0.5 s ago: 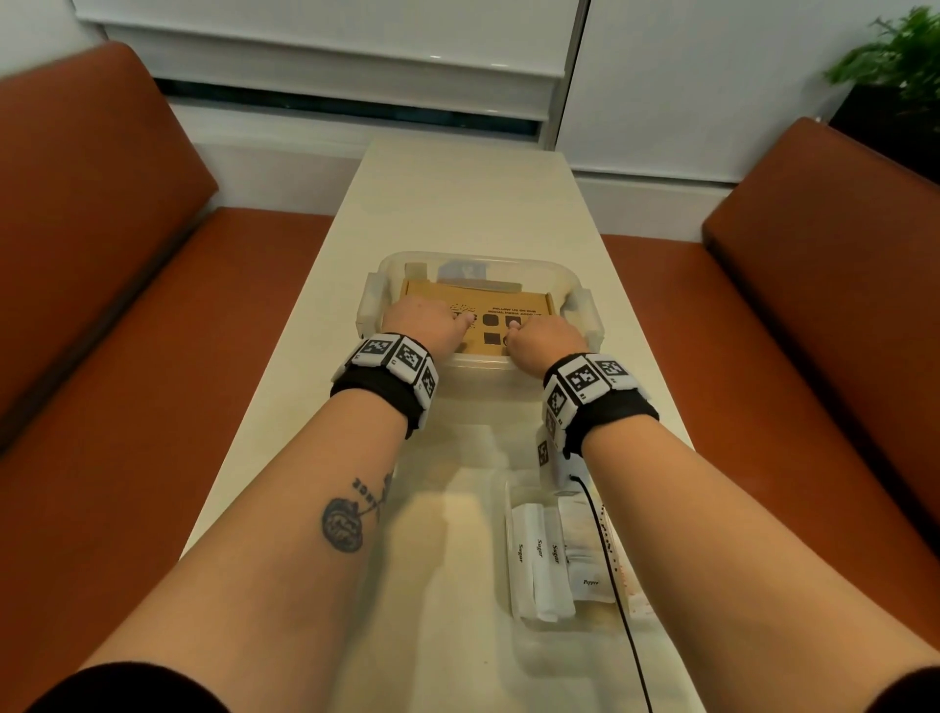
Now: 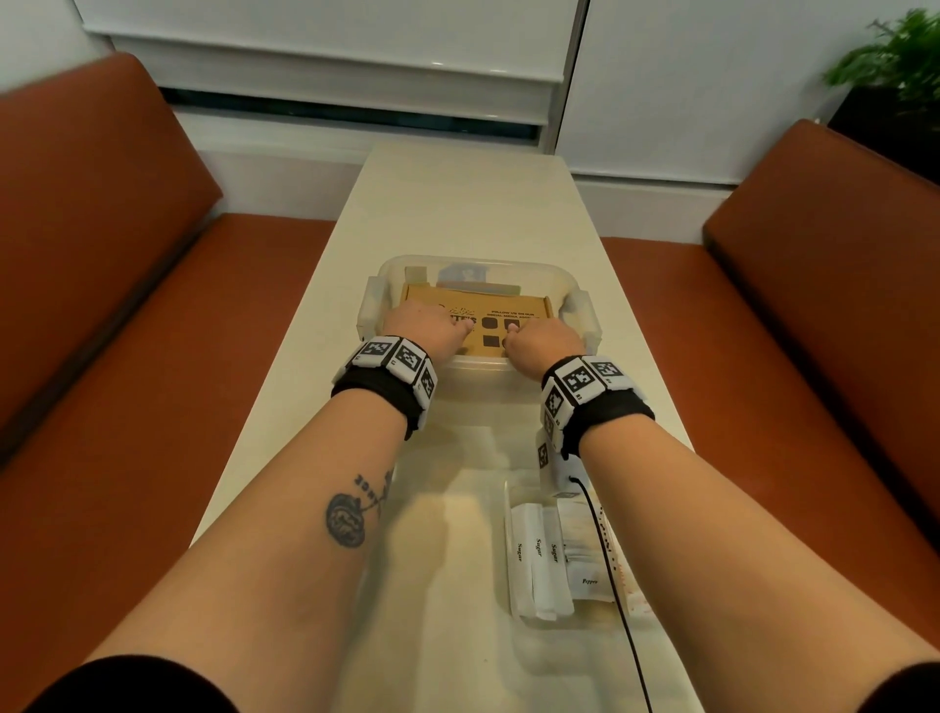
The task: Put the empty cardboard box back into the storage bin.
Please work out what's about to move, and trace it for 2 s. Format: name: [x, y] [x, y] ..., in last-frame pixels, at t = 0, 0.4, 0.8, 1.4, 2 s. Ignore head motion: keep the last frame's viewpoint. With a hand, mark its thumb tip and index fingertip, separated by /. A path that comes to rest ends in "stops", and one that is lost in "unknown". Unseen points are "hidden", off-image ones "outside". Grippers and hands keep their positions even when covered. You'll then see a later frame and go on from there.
small clear container of sugar packets: [576, 559] [576, 559] [576, 559] [576, 556] [486, 550]
left hand: [472, 317]/[441, 334] [475, 313]/[433, 344] [536, 416]/[527, 418] [503, 464]/[511, 462] [418, 466]/[424, 457]
right hand: [515, 331]/[518, 348] [506, 325]/[515, 355] [636, 375]/[622, 378] [671, 495]/[663, 498] [573, 488]/[575, 489]

